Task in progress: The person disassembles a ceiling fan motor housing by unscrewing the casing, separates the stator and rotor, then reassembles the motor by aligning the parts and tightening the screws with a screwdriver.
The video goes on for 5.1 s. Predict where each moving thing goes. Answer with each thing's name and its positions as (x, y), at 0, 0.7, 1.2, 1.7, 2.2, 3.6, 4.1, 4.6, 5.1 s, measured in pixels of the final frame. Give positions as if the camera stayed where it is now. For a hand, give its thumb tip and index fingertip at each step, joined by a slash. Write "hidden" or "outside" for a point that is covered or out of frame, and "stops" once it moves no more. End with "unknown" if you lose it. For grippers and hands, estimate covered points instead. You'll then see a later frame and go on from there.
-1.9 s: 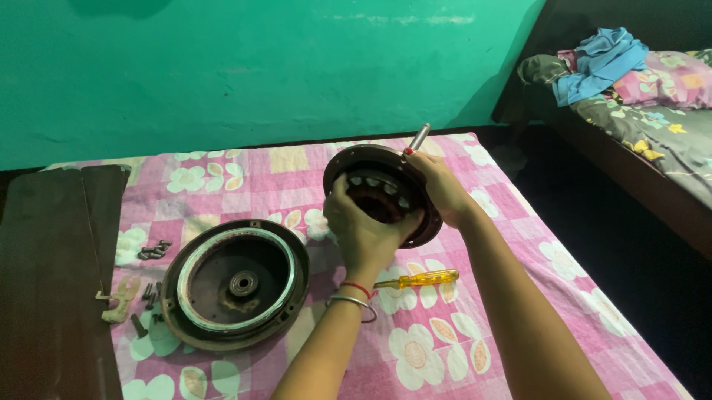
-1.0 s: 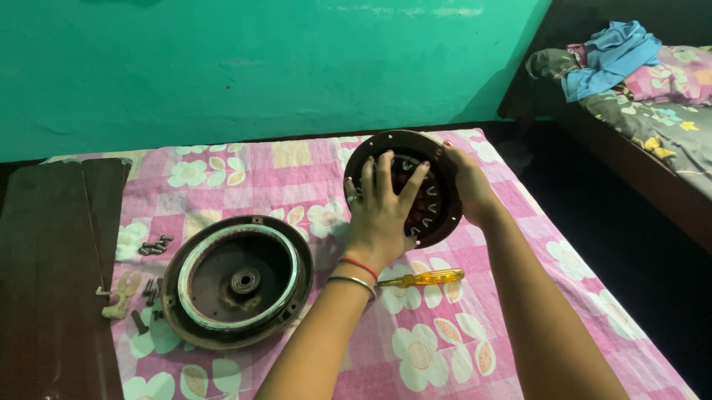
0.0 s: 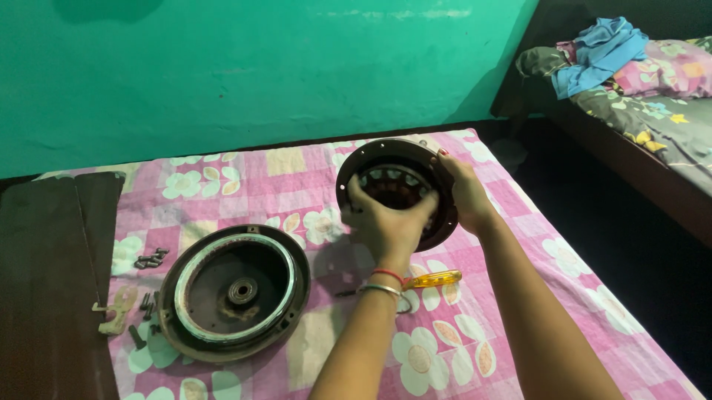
dark fan stator housing with metal rod: (398, 194) (413, 195) (407, 205) (405, 209) (403, 216) stops
round fan rotor casing with silver ring: (234, 291) (234, 291) (234, 291) (232, 284) (227, 291) (278, 275) stops
yellow-handled screwdriver: (422, 281) (422, 281) (422, 281) (422, 281) (422, 281) (422, 281) (409, 288) (301, 259) (317, 250)
left hand: (434, 196)/(349, 173) (432, 205)/(354, 171) (330, 241)/(301, 214) (194, 277)/(158, 257) (153, 298)/(146, 289) (223, 302)/(201, 280) (207, 286)/(192, 268) (208, 288)/(202, 272) (209, 289)/(201, 273)
right hand: (444, 154)/(428, 162) (472, 164)/(449, 167) (472, 169)/(462, 158) (407, 185)/(462, 170) (283, 284)/(290, 254) (370, 303)/(369, 274) (407, 287)/(401, 273) (320, 276)/(307, 252) (328, 272)/(327, 238)

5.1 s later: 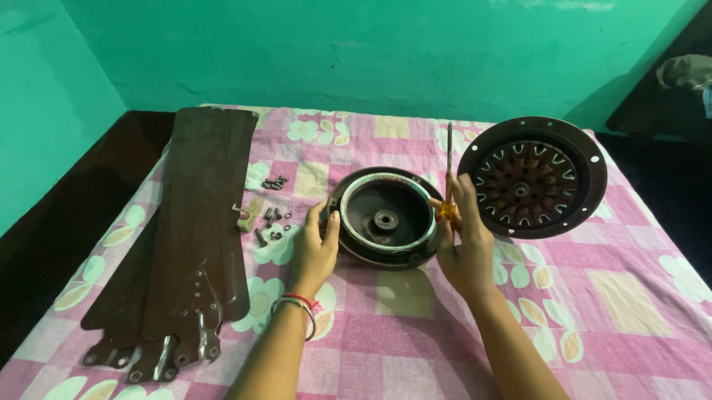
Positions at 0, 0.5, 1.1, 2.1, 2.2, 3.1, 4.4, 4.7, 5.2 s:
yellow-handled screwdriver: (448, 191) (432, 216) (483, 168) (427, 124) (426, 124) (429, 121) (315, 139) (290, 146) (299, 150)
right hand: (448, 216)/(460, 182) (420, 242)/(441, 192) (489, 158)/(505, 150) (444, 122)/(478, 70) (445, 119)/(477, 69) (426, 135)/(467, 73) (343, 163)/(382, 103) (319, 168)/(343, 100) (345, 173)/(359, 102)

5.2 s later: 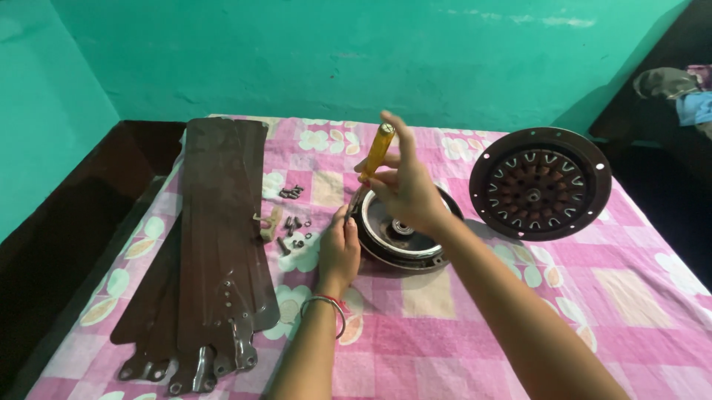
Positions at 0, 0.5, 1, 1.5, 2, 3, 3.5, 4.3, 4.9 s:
yellow-handled screwdriver: (373, 162) (372, 150) (446, 165) (488, 204) (483, 212) (486, 208) (534, 185) (535, 298) (544, 288)
right hand: (374, 181)/(390, 115) (369, 163)/(402, 102) (434, 184)/(475, 113) (468, 220)/(521, 155) (441, 222)/(491, 156) (448, 216)/(501, 157) (536, 213)/(527, 145) (504, 276)/(490, 262) (459, 223)/(455, 227)

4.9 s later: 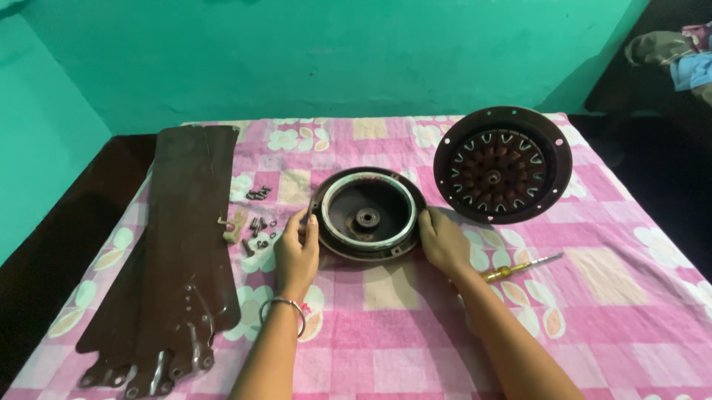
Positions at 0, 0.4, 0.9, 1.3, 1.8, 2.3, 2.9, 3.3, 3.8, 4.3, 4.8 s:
round fan rotor casing with silver ring: (368, 214) (375, 215) (373, 209) (392, 195) (396, 252) (398, 235) (391, 217) (380, 220) (377, 220) (381, 219) (369, 217)
left hand: (316, 219)/(310, 211) (318, 203)/(320, 217) (315, 200)/(325, 208) (296, 191)/(331, 184) (276, 193)/(327, 191) (296, 190)/(330, 183) (321, 185)/(344, 189) (326, 197)/(328, 189) (320, 206)/(323, 201) (328, 207)/(329, 196) (321, 229)/(314, 215)
right hand: (424, 211)/(424, 215) (429, 211)/(420, 215) (433, 207)/(423, 206) (488, 196)/(446, 183) (483, 198)/(460, 206) (473, 209)/(444, 196) (490, 187)/(431, 187) (477, 194)/(433, 193) (436, 211)/(421, 206) (440, 224)/(428, 221) (429, 220)/(418, 211)

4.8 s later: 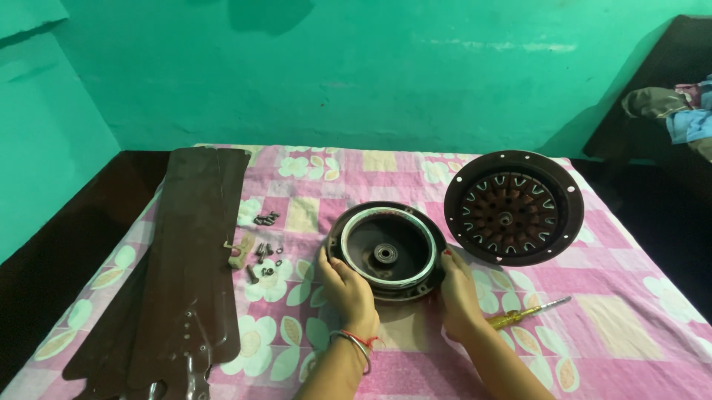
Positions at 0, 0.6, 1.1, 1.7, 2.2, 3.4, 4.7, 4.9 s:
left hand: (335, 259)/(328, 244) (333, 241)/(333, 228) (336, 235)/(328, 227) (334, 252)/(330, 238) (330, 238)/(333, 224) (499, 268)/(480, 220) (520, 265)/(454, 209) (517, 256)/(452, 210)
right hand: (446, 255)/(434, 245) (443, 261)/(433, 243) (493, 235)/(475, 239) (600, 246)/(580, 253) (445, 247)/(448, 231) (597, 238)/(555, 231) (528, 229)/(516, 223) (533, 201)/(521, 200)

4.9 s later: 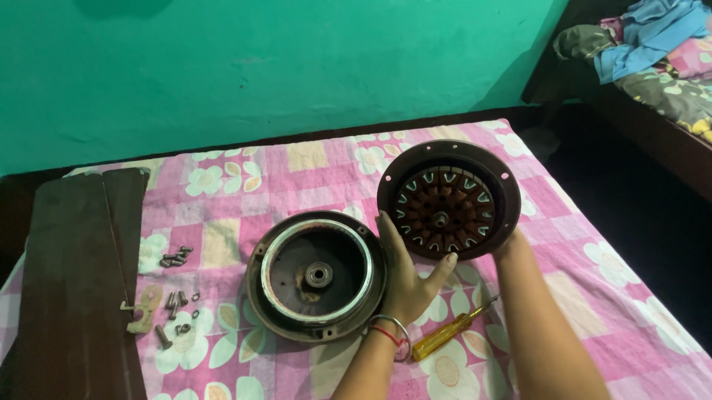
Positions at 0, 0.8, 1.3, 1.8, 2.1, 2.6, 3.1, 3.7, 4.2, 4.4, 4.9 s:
dark fan stator housing with metal rod: (448, 200) (471, 211) (472, 217) (437, 223) (416, 241) (424, 245) (386, 256) (303, 236) (302, 242) (301, 251) (313, 266)
left hand: (453, 257)/(380, 213) (454, 239)/(423, 194) (381, 239)/(361, 218) (400, 258)/(367, 219) (429, 297)/(365, 206) (420, 298)/(371, 210) (314, 247)/(303, 229) (264, 289)/(212, 282) (213, 227)/(239, 236) (242, 266)/(250, 260) (252, 255)/(270, 267)
right hand: (464, 183)/(453, 182) (494, 187)/(479, 191) (502, 179)/(485, 189) (491, 169)/(469, 188) (478, 167)/(455, 193) (501, 168)/(475, 201) (453, 163)/(432, 211) (277, 109)/(305, 165) (276, 127)/(301, 179) (285, 133)/(304, 179) (301, 158)/(315, 202)

